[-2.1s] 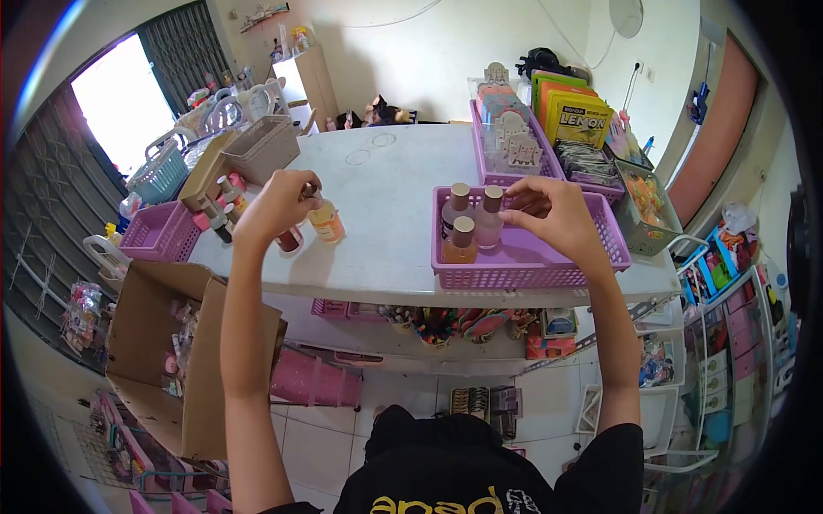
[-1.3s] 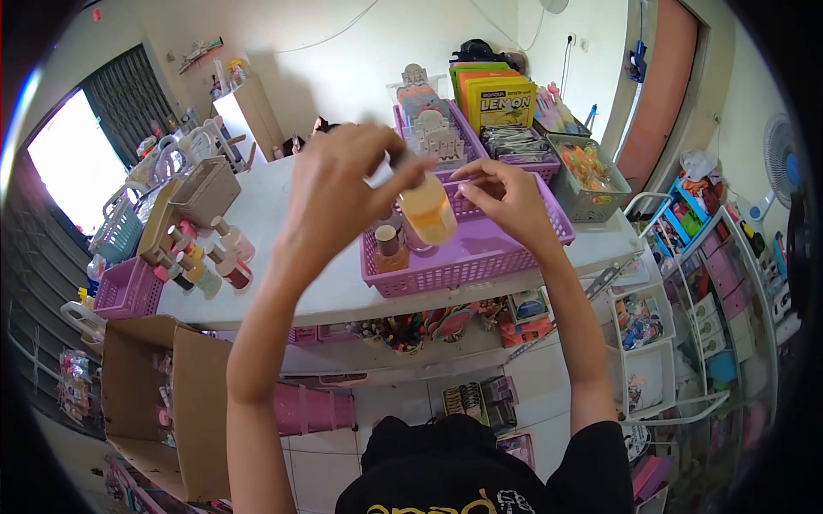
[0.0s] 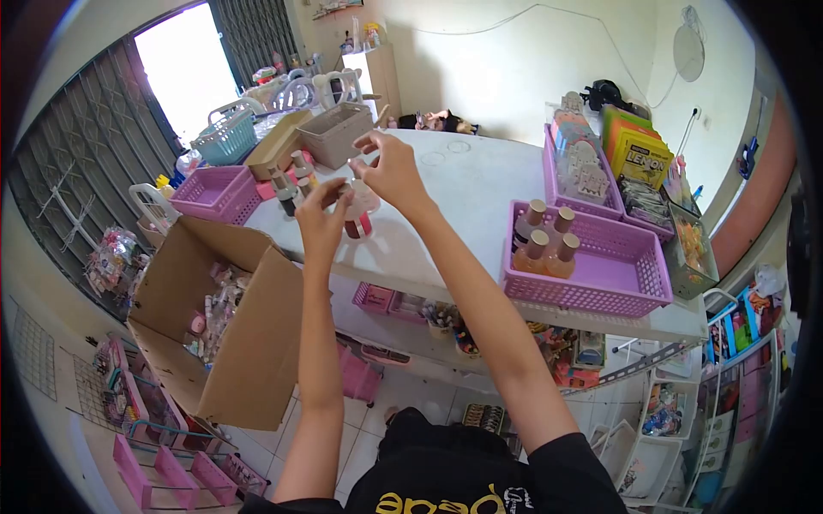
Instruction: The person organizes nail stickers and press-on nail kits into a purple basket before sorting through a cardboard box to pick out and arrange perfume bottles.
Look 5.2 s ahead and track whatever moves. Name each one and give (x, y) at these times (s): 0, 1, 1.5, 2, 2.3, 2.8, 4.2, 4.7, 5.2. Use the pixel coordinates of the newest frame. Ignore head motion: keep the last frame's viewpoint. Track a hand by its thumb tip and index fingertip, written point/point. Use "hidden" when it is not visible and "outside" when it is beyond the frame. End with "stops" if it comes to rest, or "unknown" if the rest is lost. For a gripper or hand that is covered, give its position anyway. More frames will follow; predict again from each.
pale pink perfume bottle: (364, 190) (378, 180) (603, 200) (595, 232) (588, 240) hidden (586, 231) stops
perfume bottle with red label: (355, 220) (352, 218) (352, 219) (390, 180) (556, 188) (596, 261) (587, 260) stops
perfume bottle with pale green label: (309, 195) (309, 195) (309, 195) (309, 195) (309, 195) (309, 195) (442, 193) (636, 213) (633, 227)
left hand: (348, 193)/(341, 180) (350, 201)/(347, 192) (347, 206)/(336, 194) (375, 162)/(362, 151) (542, 156)/(527, 116) (605, 258)/(599, 235) (456, 226)/(446, 179) (635, 235)/(628, 196) (362, 153)/(328, 132)
right hand: (348, 161)/(360, 144) (354, 176)/(377, 168) (581, 183)/(599, 173) (581, 222)/(595, 211) (580, 227)/(592, 215) (619, 233)/(616, 227) (632, 219)/(634, 200) (645, 212)/(656, 199) (638, 209)/(644, 200)

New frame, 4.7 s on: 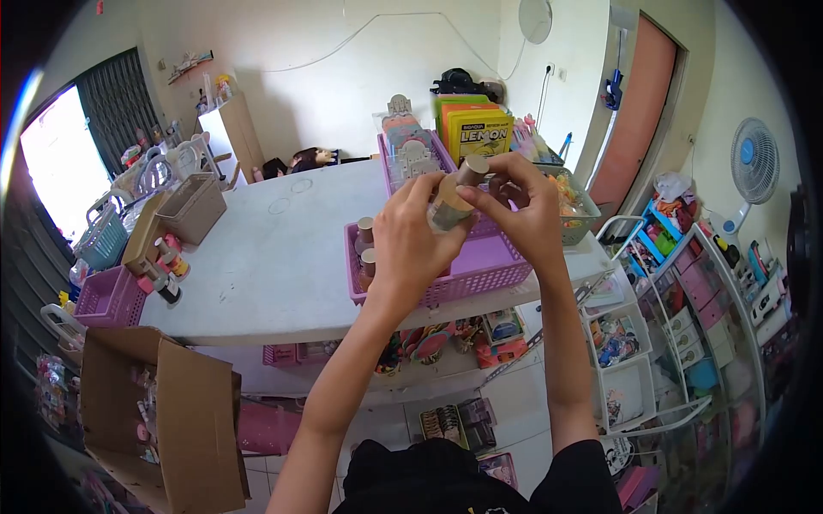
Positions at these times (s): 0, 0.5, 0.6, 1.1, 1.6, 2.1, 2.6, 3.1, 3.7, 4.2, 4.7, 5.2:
purple perforated basket: (444, 261) (444, 261) (444, 261) (444, 261) (444, 261) (444, 261) (444, 261) (444, 261) (444, 261) (447, 254) (426, 260) (320, 257)
clear perfume bottle with dark label: (366, 235) (366, 235) (366, 235) (366, 235) (366, 235) (366, 235) (366, 235) (366, 235) (366, 235) (366, 235) (366, 235) (271, 215)
amber perfume bottle: (369, 267) (369, 267) (369, 267) (369, 267) (369, 267) (369, 267) (369, 267) (369, 267) (369, 267) (369, 267) (369, 267) (251, 239)
clear pinkish perfume bottle: (398, 235) (398, 235) (398, 235) (398, 235) (398, 235) (398, 235) (398, 235) (398, 235) (398, 235) (398, 235) (398, 235) (290, 220)
yellow perfume bottle with orange label: (406, 264) (406, 264) (406, 264) (406, 264) (406, 264) (406, 264) (406, 264) (406, 264) (406, 264) (406, 264) (406, 264) (272, 245)
pale pink perfume bottle: (428, 228) (428, 228) (428, 228) (428, 228) (428, 228) (428, 228) (428, 228) (428, 228) (428, 228) (428, 228) (428, 228) (311, 226)
perfume bottle with red label: (436, 255) (436, 255) (436, 255) (436, 255) (436, 255) (436, 255) (436, 255) (436, 255) (436, 255) (436, 255) (436, 255) (294, 252)
perfume bottle with pale green label: (457, 195) (473, 206) (464, 221) (457, 223) (456, 225) (456, 225) (456, 225) (456, 225) (456, 225) (456, 225) (456, 225) (333, 235)
perfume bottle with black label: (165, 285) (165, 285) (164, 285) (164, 285) (165, 281) (283, 224) (472, 204) (470, 245) (427, 252) (394, 249) (394, 249) (292, 255)
left hand: (467, 216)/(445, 182) (196, 231)/(166, 221) (164, 268)/(133, 269) (185, 292)/(144, 284) (179, 284)/(162, 286) (315, 246)/(283, 231) (473, 227)/(450, 199) (185, 246)/(166, 244) (158, 273)/(142, 272) (164, 278)/(147, 272) (165, 269)/(149, 279) (166, 269)/(146, 260)
right hand: (464, 192)/(478, 173) (471, 187)/(478, 175) (460, 204)/(468, 190) (457, 225)/(461, 211) (468, 192)/(488, 165) (440, 212)/(443, 198) (476, 188)/(486, 177) (467, 239)/(474, 226) (463, 244)/(467, 234) (539, 221)/(513, 216) (489, 248)/(486, 243) (337, 289)/(343, 261)

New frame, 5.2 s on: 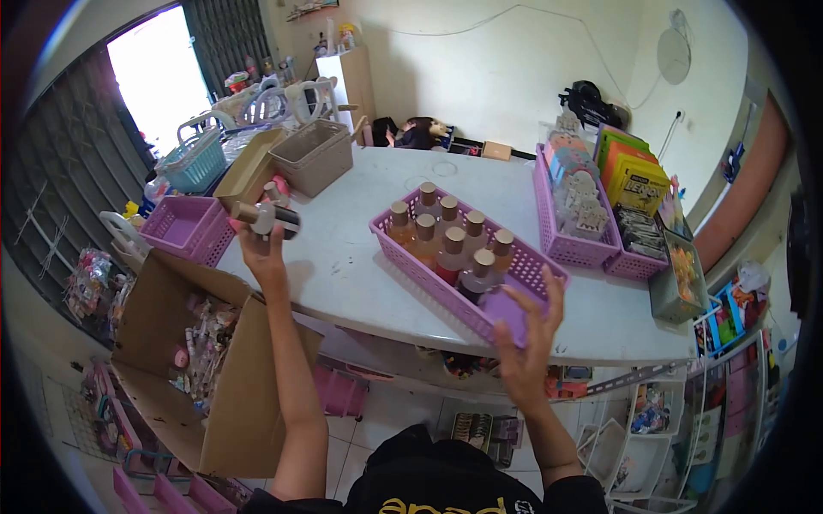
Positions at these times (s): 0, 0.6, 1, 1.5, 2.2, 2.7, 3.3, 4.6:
purple perforated basket: (465, 263) (433, 248) (433, 248) (433, 248) (433, 248) (433, 248) (433, 248) (488, 273)
clear perfume bottle with dark label: (426, 202) (401, 177) (401, 177) (401, 177) (401, 177) (401, 177) (401, 177) (445, 218)
amber perfume bottle: (401, 225) (372, 196) (372, 196) (372, 196) (372, 196) (372, 196) (372, 196) (417, 247)
clear pinkish perfume bottle: (447, 215) (427, 200) (414, 190) (414, 190) (414, 190) (414, 190) (414, 190) (469, 231)
yellow perfume bottle with orange label: (424, 239) (392, 210) (392, 210) (392, 210) (392, 210) (392, 210) (392, 210) (453, 262)
pale pink perfume bottle: (472, 231) (447, 215) (432, 204) (432, 204) (432, 204) (432, 204) (432, 204) (496, 244)
perfume bottle with red label: (450, 256) (433, 243) (421, 235) (407, 225) (407, 225) (407, 225) (407, 225) (477, 273)
perfume bottle with pale green label: (499, 252) (480, 244) (467, 238) (451, 232) (451, 232) (451, 232) (451, 232) (517, 260)
perfume bottle with black label: (476, 278) (453, 264) (440, 257) (426, 248) (426, 248) (426, 248) (426, 248) (504, 289)
perfume bottle with black label: (269, 220) (434, 243) (458, 239) (475, 256) (464, 264) (476, 263) (483, 264) (560, 286)
perfume bottle with yellow-pink label: (275, 197) (275, 197) (275, 197) (275, 197) (290, 214) (403, 248) (441, 277) (516, 306)
left hand: (279, 224)/(253, 207) (391, 246)/(453, 222) (419, 203)/(476, 204) (292, 188)/(269, 181) (282, 194)/(272, 184) (384, 224)/(384, 182) (448, 271)/(456, 246) (380, 223)/(400, 228)
right hand: (500, 320)/(511, 290) (502, 231)/(489, 196) (475, 198)/(464, 179) (469, 235)/(478, 219) (462, 248)/(468, 221) (466, 238)/(472, 219) (466, 241)/(474, 228) (543, 354)/(607, 259)

